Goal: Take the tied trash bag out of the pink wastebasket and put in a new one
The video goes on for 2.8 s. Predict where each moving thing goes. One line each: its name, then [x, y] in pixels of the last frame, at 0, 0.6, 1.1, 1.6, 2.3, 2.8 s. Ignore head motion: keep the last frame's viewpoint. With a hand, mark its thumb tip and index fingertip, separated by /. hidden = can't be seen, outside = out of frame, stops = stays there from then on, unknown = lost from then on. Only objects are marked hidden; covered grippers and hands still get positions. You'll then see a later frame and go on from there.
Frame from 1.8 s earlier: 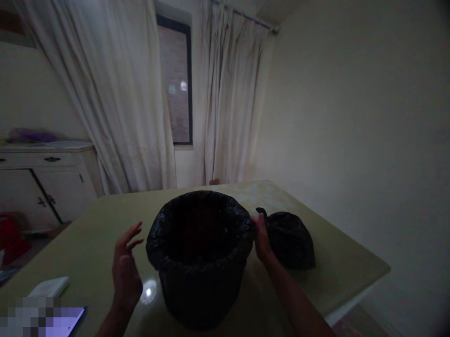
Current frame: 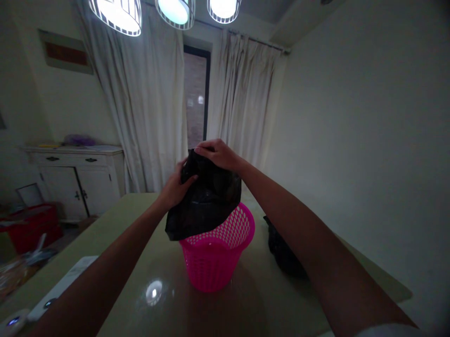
empty black trash bag: [205, 197] [147, 204] [135, 242] [131, 227] stops
filled black trash bag: [283, 251] [295, 254] [291, 194] [215, 187] [221, 226] [217, 225]
right hand: [194, 149]/[195, 156] [278, 247]/[275, 233] [290, 169]/[287, 170] [232, 154]/[235, 161] [222, 209]/[222, 205] [225, 208]/[222, 203]

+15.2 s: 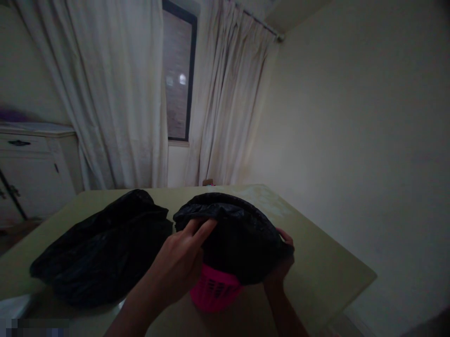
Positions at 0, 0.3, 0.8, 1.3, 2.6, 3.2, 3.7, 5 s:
filled black trash bag: [236, 239] [233, 238] [234, 219] [234, 228] [227, 253] [224, 234] [218, 244] [216, 259]
left hand: [196, 243]/[220, 219] [194, 248]/[226, 224] [196, 248]/[218, 217] [183, 211]/[178, 195] unknown
right hand: [277, 232]/[269, 226] [265, 195]/[260, 198] [281, 149]/[270, 145] [283, 183]/[279, 173] [211, 228]/[203, 220] [268, 226]/[249, 169] [208, 195]/[207, 190] [189, 214]/[191, 228]

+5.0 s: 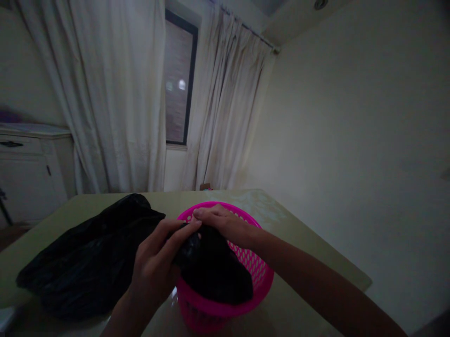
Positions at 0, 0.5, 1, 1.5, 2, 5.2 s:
empty black trash bag: [88, 257] [88, 257] [88, 257] [88, 257] [88, 257] [248, 238]
filled black trash bag: [214, 267] [213, 273] [215, 257] [219, 259] [231, 220] [370, 333]
left hand: [187, 238]/[201, 225] [186, 222]/[184, 215] [170, 215]/[172, 217] [176, 221]/[173, 202] [223, 318]/[228, 321] [186, 198]/[182, 197]
right hand: [189, 220]/[190, 235] [182, 263]/[192, 241] [236, 213]/[239, 231] [251, 206]/[245, 204] [242, 200]/[236, 194] [286, 203]/[267, 206]

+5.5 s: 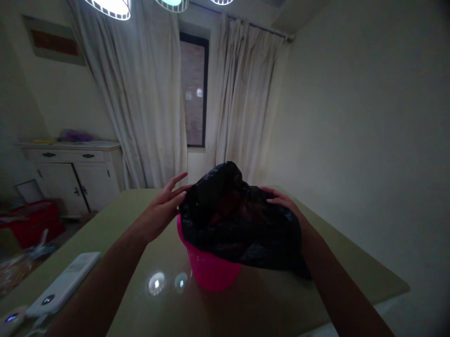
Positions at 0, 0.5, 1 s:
empty black trash bag: [239, 220] [242, 232] [230, 230]
left hand: [190, 191]/[188, 175] [210, 197]/[223, 202] [187, 205]/[191, 197]
right hand: [265, 200]/[260, 188] [267, 202]/[262, 181] [274, 199]/[266, 195]

